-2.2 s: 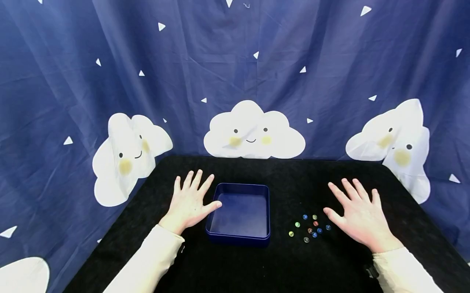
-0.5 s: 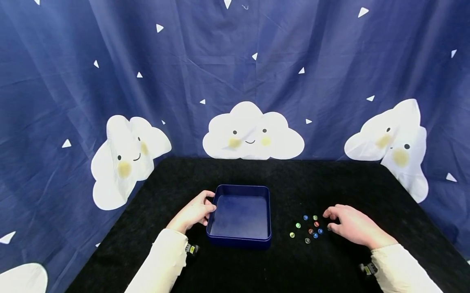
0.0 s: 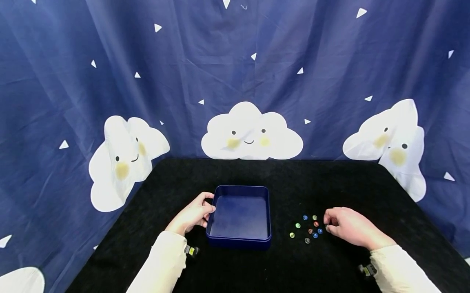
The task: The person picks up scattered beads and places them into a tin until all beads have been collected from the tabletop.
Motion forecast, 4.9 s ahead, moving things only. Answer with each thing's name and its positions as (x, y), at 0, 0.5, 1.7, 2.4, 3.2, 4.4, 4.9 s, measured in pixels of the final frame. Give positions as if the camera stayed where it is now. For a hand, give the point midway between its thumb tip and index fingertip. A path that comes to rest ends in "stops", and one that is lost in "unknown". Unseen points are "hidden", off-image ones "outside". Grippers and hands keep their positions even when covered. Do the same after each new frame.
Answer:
clear blue glass bead: (328, 227) (307, 217) (271, 215) (244, 207) stops
green glass bead: (298, 225) (298, 225) (298, 225) (298, 225) (298, 225) (300, 225) (289, 214)
right hand: (327, 229) (306, 219) (270, 216) (280, 212) (299, 222) (302, 226) (289, 217)

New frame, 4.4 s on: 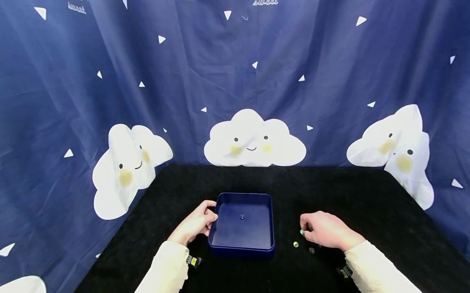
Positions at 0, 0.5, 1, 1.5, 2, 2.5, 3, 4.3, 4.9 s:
green glass bead: (302, 232) (289, 221) (276, 219) (229, 202) stops
blue glass bead: hidden hidden hidden hidden hidden hidden (308, 224) (294, 216) (281, 215)
right hand: (305, 234) (292, 224) (279, 223) (277, 223) (293, 217) (307, 222) (310, 230) (294, 219) (280, 218)

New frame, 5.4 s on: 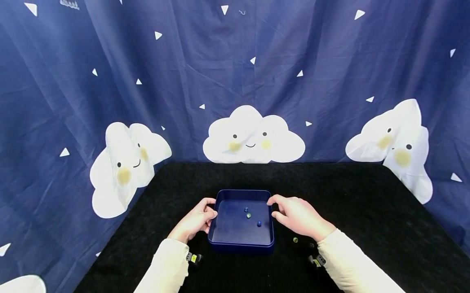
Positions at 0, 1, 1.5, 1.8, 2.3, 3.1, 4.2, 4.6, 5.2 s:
yellow-green glass bead: hidden hidden (319, 221) (319, 223) (305, 204) (284, 204) (267, 215) (225, 200) (225, 200)
right hand: (270, 210) (307, 211) (320, 224) (320, 225) (305, 208) (283, 207) (267, 213) (268, 213) (279, 221)

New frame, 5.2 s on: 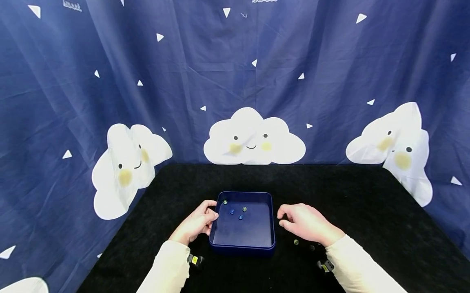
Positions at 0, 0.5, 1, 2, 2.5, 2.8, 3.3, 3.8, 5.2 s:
yellow glass bead: (296, 242) (296, 242) (295, 242) (278, 222) (267, 220) (260, 218) (229, 202) stops
right hand: (280, 223) (293, 238) (294, 242) (278, 224) (267, 220) (259, 219) (262, 218) (287, 216) (319, 230)

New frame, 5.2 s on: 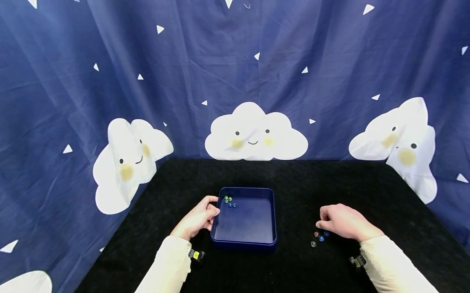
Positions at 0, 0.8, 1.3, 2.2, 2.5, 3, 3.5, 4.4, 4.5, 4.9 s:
red glass bead: (320, 224) (295, 216) (280, 214) (235, 204) stops
blue glass bead: (326, 234) (326, 234) (326, 234) (326, 234) (326, 234) (326, 234) (326, 234) (301, 218) (295, 217) (285, 215)
right hand: (321, 227) (294, 220) (278, 217) (285, 216) (297, 218) (316, 222) (328, 236) (301, 221) (296, 221) (285, 218)

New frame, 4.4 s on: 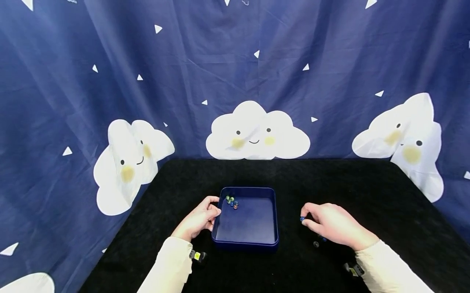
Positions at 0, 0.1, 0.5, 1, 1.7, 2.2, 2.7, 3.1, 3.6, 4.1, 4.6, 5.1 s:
blue glass bead: (303, 219) (297, 218) (285, 216) (239, 205) stops
blue glass bead: (324, 239) (324, 239) (324, 239) (324, 239) (324, 239) (322, 235) (320, 231) (312, 222) (299, 220) (283, 221) (275, 222) (268, 228)
right hand: (303, 221) (298, 221) (287, 219) (275, 215) (303, 223) (321, 236) (319, 235) (312, 227) (299, 223) (283, 224) (274, 224) (275, 220)

